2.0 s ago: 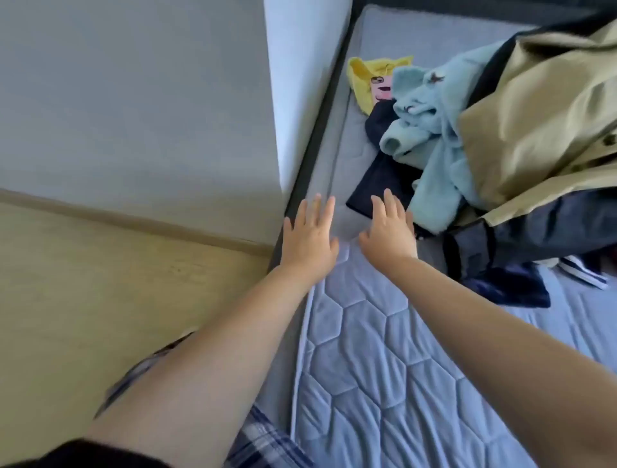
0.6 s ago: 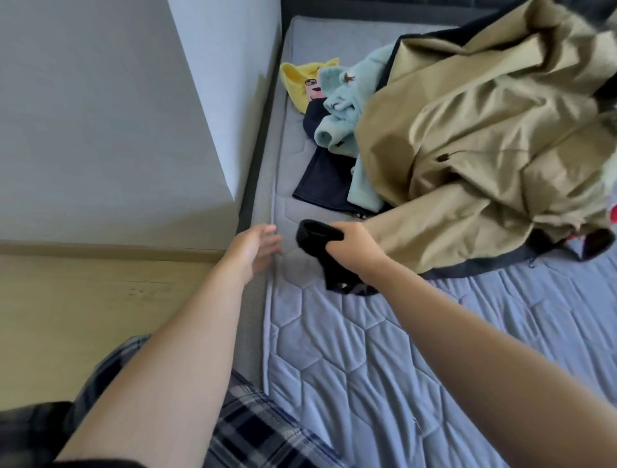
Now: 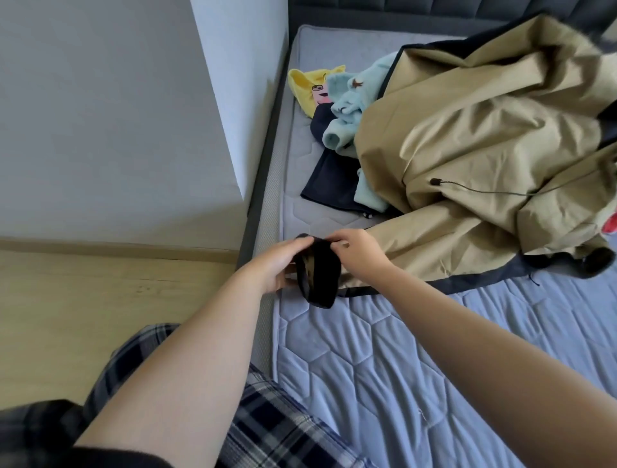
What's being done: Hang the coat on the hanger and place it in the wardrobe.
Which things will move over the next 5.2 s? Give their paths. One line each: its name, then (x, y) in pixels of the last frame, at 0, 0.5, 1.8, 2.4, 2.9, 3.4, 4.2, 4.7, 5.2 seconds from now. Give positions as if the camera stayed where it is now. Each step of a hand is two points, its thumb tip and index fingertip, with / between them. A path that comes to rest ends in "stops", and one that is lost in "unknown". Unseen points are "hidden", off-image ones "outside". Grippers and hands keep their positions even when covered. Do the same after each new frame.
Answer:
tan and black jacket: (487, 159) (457, 174) (318, 263) (314, 270) (303, 268) (295, 256) (280, 249) (270, 254) (273, 266)
left hand: (315, 242)/(318, 249) (242, 245)/(241, 238) (229, 246)/(217, 220) (332, 286)/(320, 242) (247, 236)/(250, 233) (283, 213)/(267, 190) (246, 218)/(259, 224) (209, 217)/(215, 217) (257, 227)/(254, 251)
right hand: (337, 243)/(324, 237) (346, 230)/(334, 226) (261, 239)/(269, 216) (340, 215)/(341, 214) (328, 268)/(338, 239) (346, 183)/(334, 184) (330, 209)/(322, 190) (322, 210)/(284, 187) (266, 158)/(272, 178)

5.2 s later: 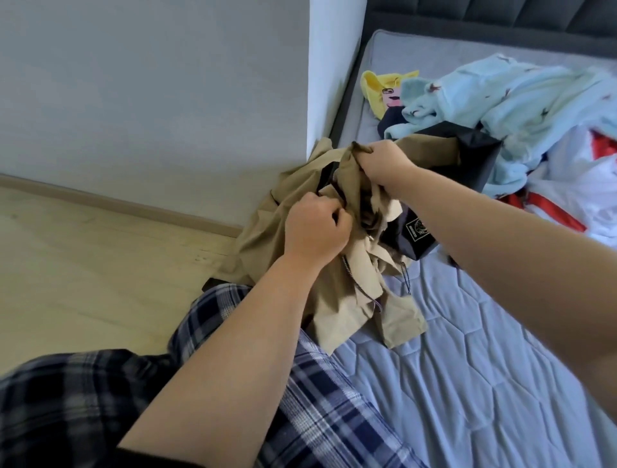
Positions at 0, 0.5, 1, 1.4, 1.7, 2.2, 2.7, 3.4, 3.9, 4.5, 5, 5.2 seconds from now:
tan and black jacket: (347, 246) (217, 205) outside outside outside outside outside outside outside outside outside outside
left hand: (339, 209)/(333, 229) (142, 98)/(139, 113) outside unknown
right hand: (352, 148)/(355, 168) (149, 21)/(148, 43) outside unknown

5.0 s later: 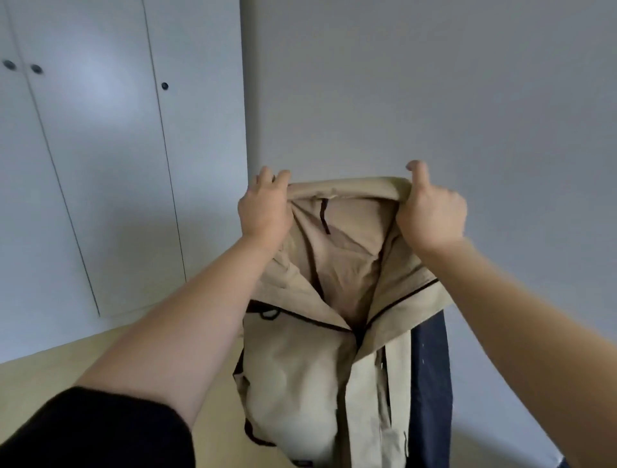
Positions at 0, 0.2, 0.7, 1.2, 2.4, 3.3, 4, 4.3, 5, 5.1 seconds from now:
tan and black jacket: (347, 343) (348, 367) (327, 359) (363, 378) outside outside outside outside outside outside
left hand: (274, 207)/(283, 185) (276, 246)/(281, 242) (282, 234)/(288, 235) (304, 258)/(293, 259) outside outside outside outside unknown
right hand: (422, 207)/(414, 183) (415, 255)/(409, 268) (378, 260)/(378, 261) (424, 257)/(426, 257) unknown

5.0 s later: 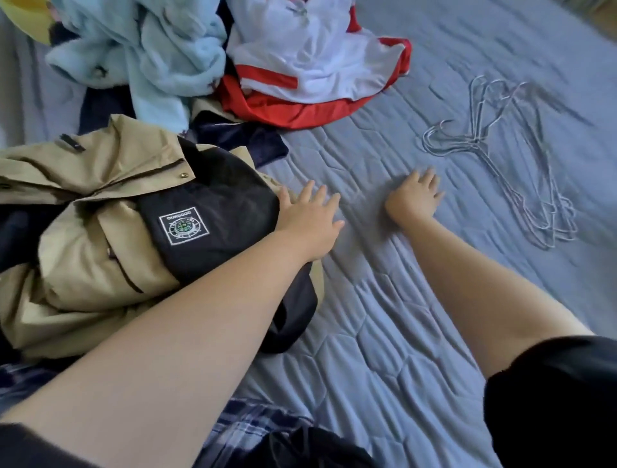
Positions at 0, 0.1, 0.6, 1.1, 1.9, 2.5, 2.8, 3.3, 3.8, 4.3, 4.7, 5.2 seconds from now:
tan and black jacket: (140, 236) (140, 236) (140, 236) (140, 236) (140, 236) (117, 261) (157, 264) (172, 263) (145, 258) (102, 262) (81, 262) outside
bunch of white wire hangers: (511, 154) (511, 154) (493, 155) (349, 165) (350, 162) (350, 162) (350, 162) (350, 162) (350, 162) (350, 162) (350, 162) hidden
white wire hanger: hidden hidden hidden hidden (353, 168) (201, 92) (110, 83) (91, 98) (63, 106) outside outside hidden
left hand: (341, 215)/(337, 188) (363, 222)/(362, 193) (378, 253)/(384, 223) (279, 206)/(275, 195) (269, 223)/(261, 203) (195, 215)/(200, 216) outside outside outside outside outside unknown
right hand: (405, 193)/(419, 172) (441, 187)/(456, 169) (471, 191)/(472, 187) (327, 192)/(331, 198) (364, 194)/(359, 186) (236, 92)/(235, 107) (140, 58)/(143, 65) (104, 71)/(109, 83) (79, 84)/(86, 93) outside outside unknown

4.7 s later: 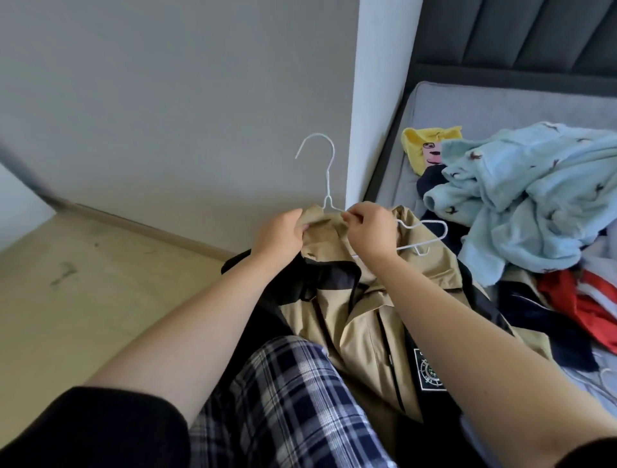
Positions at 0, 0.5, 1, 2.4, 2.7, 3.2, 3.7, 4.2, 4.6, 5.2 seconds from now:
tan and black jacket: (366, 328) (224, 277) (83, 303) (6, 350) outside (6, 306) outside (76, 300) (56, 318) (28, 307)
white wire hanger: (330, 224) (80, 150) outside outside outside outside outside outside outside outside
left hand: (302, 223)/(297, 232) (59, 165)/(63, 187) outside outside outside outside outside outside outside outside
right hand: (349, 214)/(349, 226) (163, 135)/(154, 78) (69, 189)/(112, 152) (4, 160)/(4, 178) outside outside outside outside outside outside

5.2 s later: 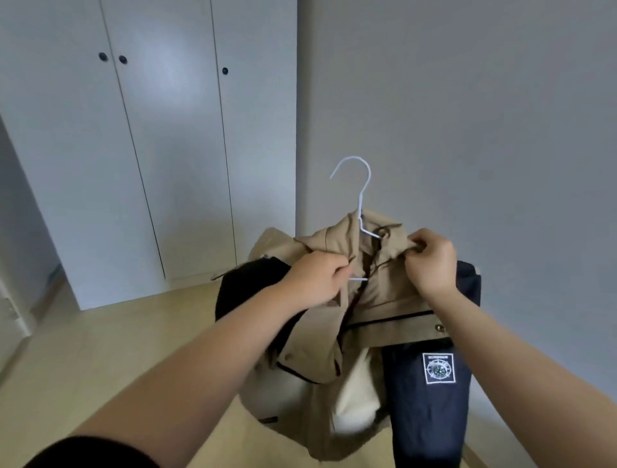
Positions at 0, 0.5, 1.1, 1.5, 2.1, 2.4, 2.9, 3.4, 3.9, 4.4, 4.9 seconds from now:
tan and black jacket: (347, 343) (350, 351) (343, 348) (337, 352) (404, 338) (444, 336) outside outside outside outside outside
white wire hanger: (360, 241) (348, 237) (354, 234) (360, 242) (473, 0) outside (406, 307) (384, 399) outside stops
left hand: (344, 268)/(336, 282) (326, 238)/(308, 246) (332, 231)/(317, 242) (339, 235)/(323, 243) outside/(329, 7) outside (364, 312)/(336, 301) (362, 388)/(345, 382) outside outside outside
right hand: (415, 251)/(404, 243) (411, 232)/(412, 220) (377, 293)/(375, 291) (392, 236)/(404, 256) outside/(597, 6) unknown

